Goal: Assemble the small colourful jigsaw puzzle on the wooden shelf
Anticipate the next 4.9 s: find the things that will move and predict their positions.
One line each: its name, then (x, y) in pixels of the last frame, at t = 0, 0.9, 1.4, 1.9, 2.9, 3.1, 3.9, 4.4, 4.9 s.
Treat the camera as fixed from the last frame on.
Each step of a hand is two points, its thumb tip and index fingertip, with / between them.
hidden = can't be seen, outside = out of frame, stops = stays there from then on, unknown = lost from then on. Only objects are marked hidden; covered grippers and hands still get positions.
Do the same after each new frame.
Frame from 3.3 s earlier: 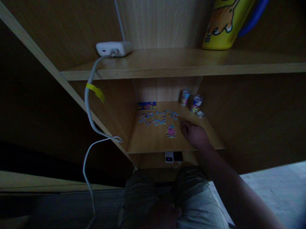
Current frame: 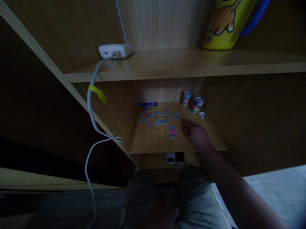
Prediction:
right hand: (185, 127)/(185, 128) (185, 127)/(185, 128) (185, 127)/(185, 127) (184, 127)/(185, 127) (184, 126)/(185, 127) (184, 126)/(185, 127) (184, 127)/(185, 127) (179, 133)/(174, 131) (179, 129)/(176, 130)

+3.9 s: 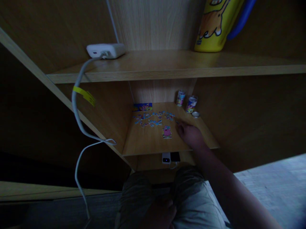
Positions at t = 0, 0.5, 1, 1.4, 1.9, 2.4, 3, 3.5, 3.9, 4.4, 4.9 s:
small yellow and pink jigsaw piece: hidden hidden hidden hidden (158, 116) (159, 119) (163, 130) stops
left hand: outside/(178, 219) (164, 210)/(168, 206) (158, 129)/(162, 129) (158, 114)/(159, 115) (158, 117)/(158, 116) (159, 120)/(159, 118) (161, 130)/(161, 131) (160, 129)/(162, 131) (159, 129)/(162, 130) (159, 132)/(163, 134) (145, 123)/(145, 119)
right hand: (179, 127)/(180, 127) (173, 133)/(168, 132) (174, 130)/(170, 130) (174, 129)/(172, 130) (175, 130)/(172, 130) (175, 129)/(173, 130) (173, 136)/(168, 135) stops

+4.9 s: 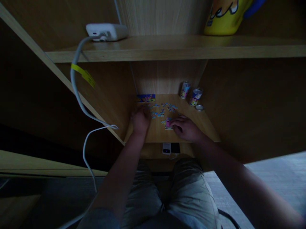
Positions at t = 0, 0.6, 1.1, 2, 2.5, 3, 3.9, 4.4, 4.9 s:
small yellow patterned jigsaw piece: hidden hidden (155, 110) (161, 118) (162, 120) stops
left hand: (147, 114)/(147, 109) (151, 112)/(150, 111) (152, 111)/(153, 111) (159, 117)/(162, 118) (158, 121)/(166, 121) (158, 122)/(166, 122) (157, 122)/(162, 124) (158, 121)/(163, 124) (160, 123)/(162, 125)
right hand: (174, 127)/(169, 128) (175, 127)/(170, 127) (175, 127)/(170, 127) (175, 126)/(170, 127) (175, 126)/(170, 127) (175, 126)/(170, 127) (171, 128)/(167, 124) (169, 130)/(164, 124) (169, 130)/(164, 124)

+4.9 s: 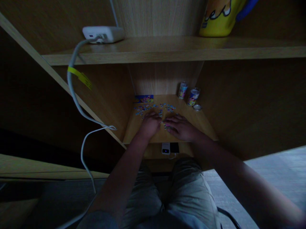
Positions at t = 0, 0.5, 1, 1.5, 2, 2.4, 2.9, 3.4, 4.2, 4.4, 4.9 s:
small multicoloured jigsaw piece: hidden hidden hidden hidden hidden hidden hidden (154, 115) (161, 121) stops
left hand: (158, 123)/(161, 125) (159, 122)/(160, 125) (148, 115)/(149, 113) (157, 116)/(156, 108) (152, 114)/(151, 106) (150, 116)/(153, 109) (152, 116)/(152, 115) (152, 117)/(153, 116) (162, 122)/(163, 122) stops

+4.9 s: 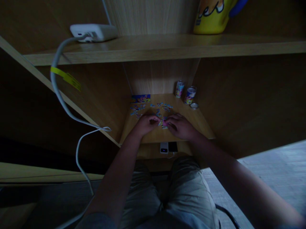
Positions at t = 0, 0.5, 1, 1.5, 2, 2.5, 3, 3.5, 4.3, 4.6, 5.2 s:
left hand: (159, 123)/(161, 123) (158, 122)/(160, 123) (152, 119)/(156, 119) (157, 126)/(155, 126) (155, 125)/(154, 125) (154, 123)/(156, 122) (153, 123)/(156, 122) (150, 120)/(154, 120) (152, 121)/(155, 122) (154, 123)/(157, 124) (156, 124)/(158, 125)

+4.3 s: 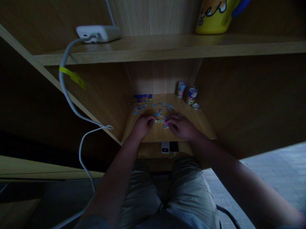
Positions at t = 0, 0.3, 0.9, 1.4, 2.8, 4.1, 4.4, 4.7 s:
left hand: (154, 120)/(157, 121) (156, 122)/(158, 124) (157, 123)/(160, 125) (155, 125)/(160, 126) (160, 127)/(159, 124) stops

